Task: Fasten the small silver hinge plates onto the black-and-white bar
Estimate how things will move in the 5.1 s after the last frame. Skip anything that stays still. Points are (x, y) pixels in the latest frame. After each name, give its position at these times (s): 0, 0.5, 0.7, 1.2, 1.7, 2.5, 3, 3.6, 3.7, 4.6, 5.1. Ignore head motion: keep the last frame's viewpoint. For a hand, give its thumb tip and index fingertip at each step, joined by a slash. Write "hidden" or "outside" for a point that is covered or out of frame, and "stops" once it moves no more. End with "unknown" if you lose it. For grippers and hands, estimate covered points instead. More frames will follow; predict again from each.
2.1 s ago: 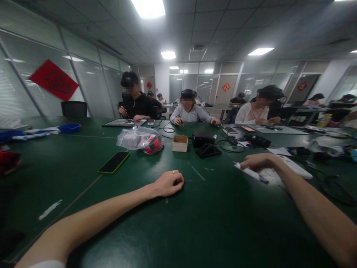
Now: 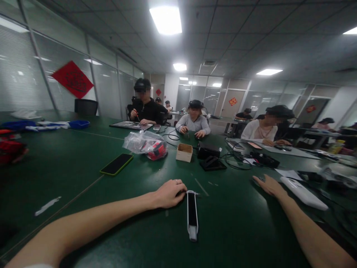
right hand: (254, 176)/(264, 176) (253, 176)/(252, 175) (251, 178)/(249, 176) (240, 179)/(237, 176) (224, 195)/(220, 190) unknown

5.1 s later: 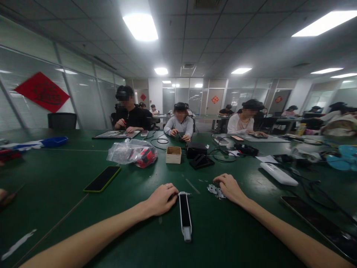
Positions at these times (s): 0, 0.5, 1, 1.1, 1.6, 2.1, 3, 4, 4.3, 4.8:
right hand: (221, 183)/(214, 184) (223, 182)/(216, 181) (219, 185)/(215, 185) (218, 186)/(214, 186) (220, 187)/(220, 188) (213, 184)/(213, 185) (195, 193)/(192, 191) (193, 197)/(189, 196) stops

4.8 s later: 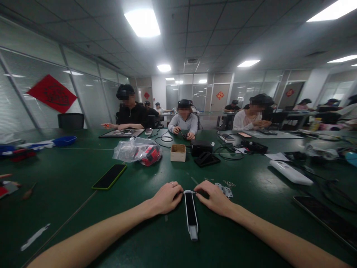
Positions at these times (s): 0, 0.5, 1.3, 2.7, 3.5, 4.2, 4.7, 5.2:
right hand: (198, 194)/(194, 193) (196, 195)/(192, 189) (197, 194)/(194, 193) (195, 194)/(192, 193) (195, 195)/(194, 194) (196, 195)/(194, 191) (225, 180)/(221, 179) (229, 183)/(226, 184)

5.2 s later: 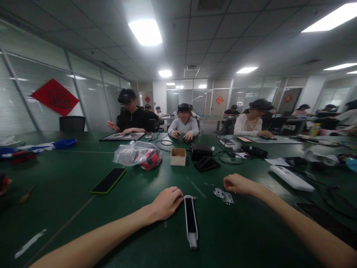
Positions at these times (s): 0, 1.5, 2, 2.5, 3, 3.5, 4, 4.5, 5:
right hand: (229, 187)/(226, 189) (199, 194)/(196, 194) (198, 196)/(195, 196) (198, 198)/(196, 197) (198, 200)/(197, 197) (196, 199)/(195, 197) stops

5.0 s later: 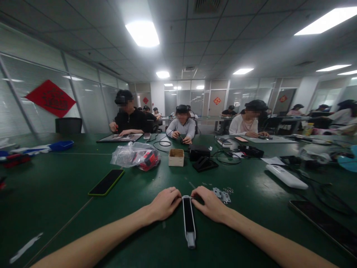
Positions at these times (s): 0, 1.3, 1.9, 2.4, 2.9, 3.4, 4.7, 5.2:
right hand: (193, 201)/(192, 199) (193, 200)/(192, 200) (193, 200)/(192, 200) (193, 201)/(193, 202) (193, 200)/(192, 200) (201, 191)/(199, 188) (226, 188)/(223, 187) (196, 194)/(193, 196)

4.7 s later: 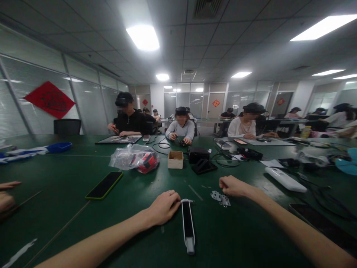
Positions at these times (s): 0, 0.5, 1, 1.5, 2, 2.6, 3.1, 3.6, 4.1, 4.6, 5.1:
right hand: (225, 191)/(222, 191) (195, 198)/(192, 199) (196, 199)/(192, 201) (195, 199)/(192, 201) (195, 203)/(192, 202) stops

